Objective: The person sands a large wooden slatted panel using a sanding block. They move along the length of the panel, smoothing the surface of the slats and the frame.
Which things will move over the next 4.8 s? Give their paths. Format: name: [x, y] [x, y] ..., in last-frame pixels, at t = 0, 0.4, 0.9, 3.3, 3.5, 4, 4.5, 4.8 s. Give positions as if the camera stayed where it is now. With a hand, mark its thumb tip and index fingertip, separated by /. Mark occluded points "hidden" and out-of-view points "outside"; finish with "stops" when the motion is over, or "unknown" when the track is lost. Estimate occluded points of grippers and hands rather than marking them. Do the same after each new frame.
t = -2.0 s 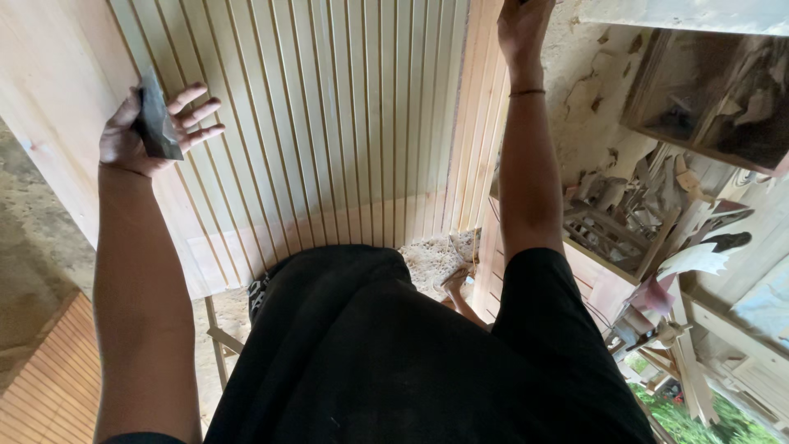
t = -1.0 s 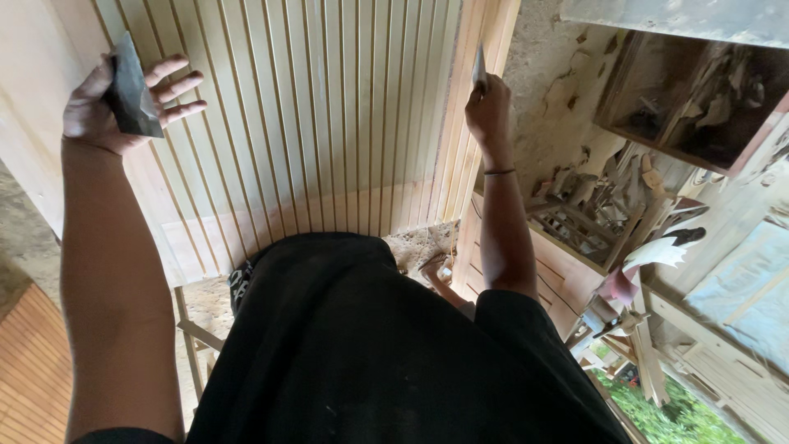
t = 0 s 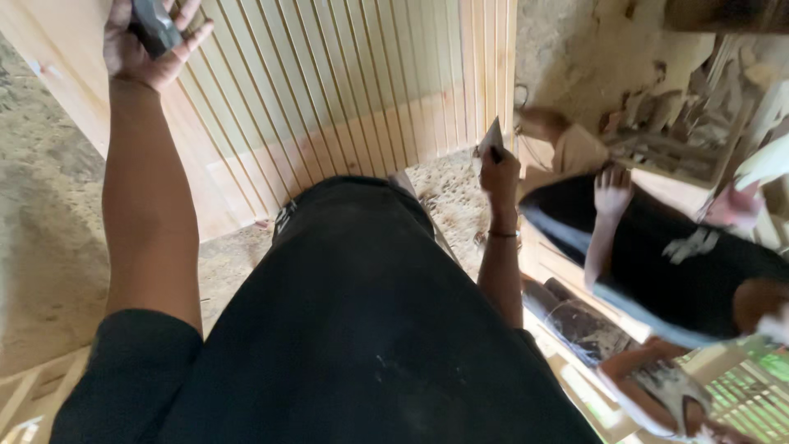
large metal putty scraper with black grip: [153, 22] [200, 124] [233, 214] [270, 274] [276, 269] [296, 230] [248, 263] [165, 338]
small metal putty scraper with black grip: [493, 139] [486, 162] [493, 64] hidden [484, 167] [460, 228] [371, 250] [244, 305]
left hand: [121, 4]/outside [172, 111]/[190, 85] [214, 208]/[226, 182] [258, 275]/[262, 256] [263, 265]/[268, 245] [278, 231]/[279, 204] [219, 264]/[229, 244] [129, 344]/[138, 322]
right hand: [485, 148]/[488, 152] [478, 168]/[479, 173] [492, 74]/[492, 72] unknown

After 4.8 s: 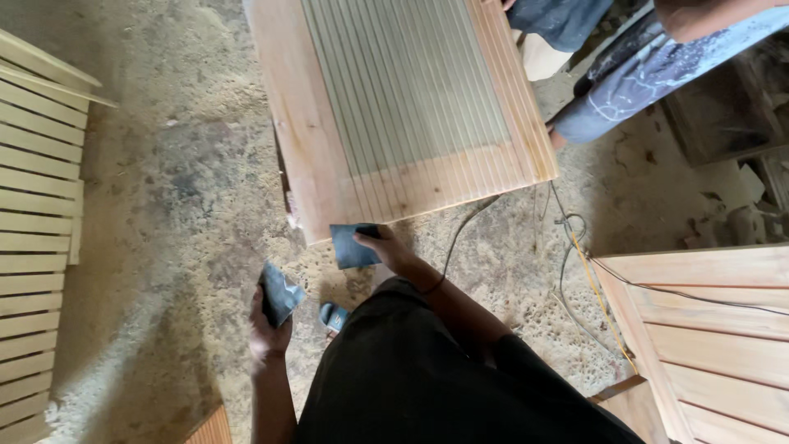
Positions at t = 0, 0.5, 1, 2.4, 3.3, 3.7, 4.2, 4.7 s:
large metal putty scraper with black grip: [280, 294] [194, 180] [169, 44] outside outside outside stops
small metal putty scraper with black grip: [354, 245] [247, 178] [239, 47] outside outside [232, 41] [252, 66] [254, 76]
left hand: [256, 286]/[268, 270] [163, 168]/[182, 155] [134, 34]/[148, 37] outside outside outside stops
right hand: [353, 233]/[347, 229] [266, 184]/[236, 161] [259, 72]/[230, 50] outside outside [227, 42]/[241, 36] [248, 68]/[255, 60] [246, 75]/[256, 68]

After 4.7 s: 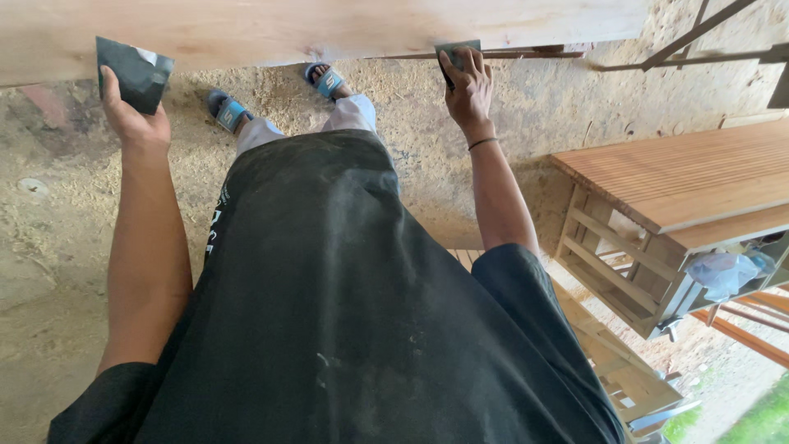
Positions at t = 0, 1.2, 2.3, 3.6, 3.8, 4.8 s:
small metal putty scraper with black grip: [456, 58] [419, 60] [416, 41] [453, 50] [442, 51] [404, 16]
right hand: [449, 68]/[442, 54] [422, 61]/[417, 55] [418, 52]/[419, 38] [455, 55]/[454, 46] [439, 53]/[435, 45] [413, 17]/[407, 12]

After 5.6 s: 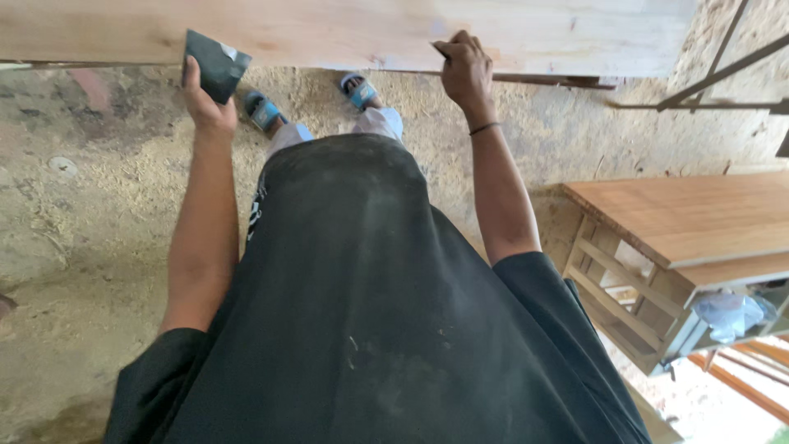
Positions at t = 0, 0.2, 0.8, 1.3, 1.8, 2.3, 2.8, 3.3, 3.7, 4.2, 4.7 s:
large metal putty scraper with black grip: [216, 65] [236, 83] [277, 56] [236, 82] [201, 76] [190, 72] [111, 130] [81, 139] [56, 143] [54, 156] [56, 150]
small metal putty scraper with black grip: [441, 51] [459, 31] [368, 42] [332, 82] [287, 85] [310, 70] [333, 15] [335, 21] [337, 33] [321, 22] [320, 7]
left hand: [190, 62]/[198, 49] [207, 79]/[217, 66] [243, 48]/[267, 35] [197, 79]/[231, 63] [169, 79]/[213, 93] [148, 72]/[190, 72] [70, 128]/[108, 138] [40, 133]/[78, 152] [12, 137]/[50, 158] [20, 158]/[53, 180] [20, 154]/[48, 160]
right hand: [451, 51]/[440, 49] [460, 37]/[455, 27] [381, 57]/[365, 19] [354, 105]/[301, 92] [311, 107]/[255, 90] [335, 78]/[292, 66] [341, 24]/[328, 11] [341, 26]/[330, 18] [337, 34]/[330, 30] [323, 30]/[311, 15] [327, 19]/[320, 11]

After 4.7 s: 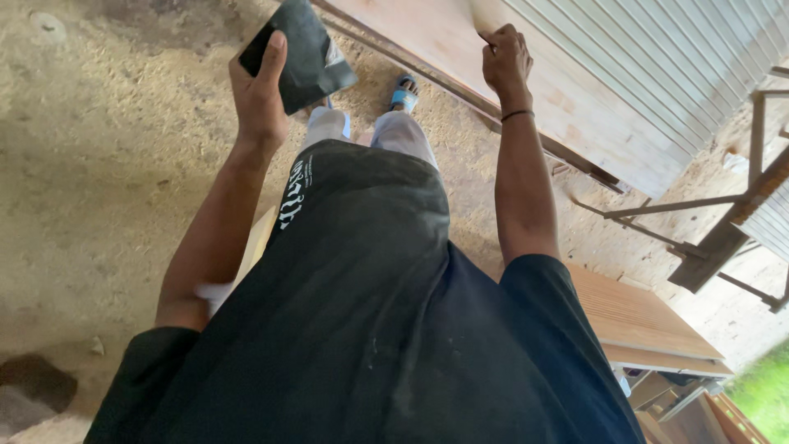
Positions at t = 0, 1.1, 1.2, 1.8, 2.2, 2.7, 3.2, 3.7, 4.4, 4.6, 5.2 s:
large metal putty scraper with black grip: [301, 57] outside outside outside outside outside outside outside outside outside outside
small metal putty scraper with black grip: [487, 38] outside outside outside outside [420, 51] outside [557, 22] [538, 43] [486, 48] [631, 67]
left hand: [274, 46]/[282, 61] outside outside outside outside outside outside outside outside outside outside
right hand: [488, 49]/[484, 41] [395, 5]/outside [396, 7]/outside [431, 2]/outside outside [415, 65]/[416, 31] [463, 21]/outside [539, 65]/[545, 8] [523, 81]/[520, 36] [497, 82]/[488, 48] [628, 96]/[649, 72]

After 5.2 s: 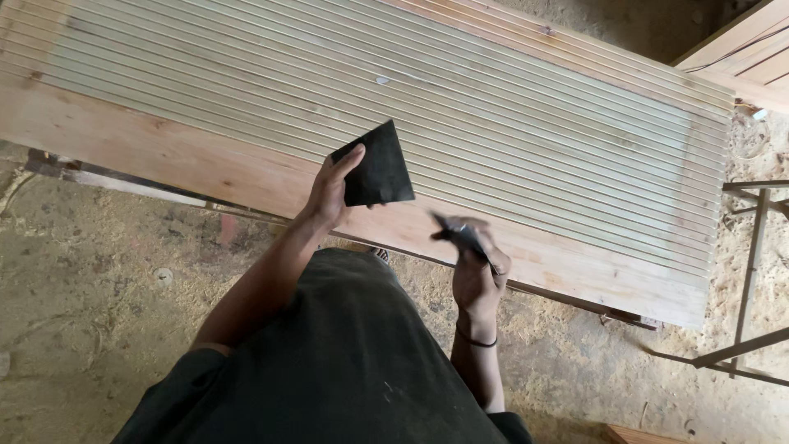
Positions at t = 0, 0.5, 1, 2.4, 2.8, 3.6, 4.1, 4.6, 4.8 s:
large metal putty scraper with black grip: [376, 166] [389, 191] [368, 150] [145, 153] [140, 143] [188, 42] stops
small metal putty scraper with black grip: [459, 234] [442, 207] [455, 194] [309, 189] [213, 152] [296, 59] [279, 6] [288, 5] [286, 8]
left hand: [365, 153]/[383, 161] [371, 173]/[378, 180] [350, 140]/[344, 173] [127, 150]/[138, 140] [116, 134]/[140, 126] [172, 28]/[205, 33] [167, 24]/[205, 37] stops
right hand: [472, 251]/[466, 235] [449, 239]/[428, 212] [451, 216]/[433, 188] [319, 192]/[310, 177] [220, 152]/[216, 139] [296, 59]/[298, 54] [280, 17]/outside [280, 17]/outside [288, 14]/[283, 1]

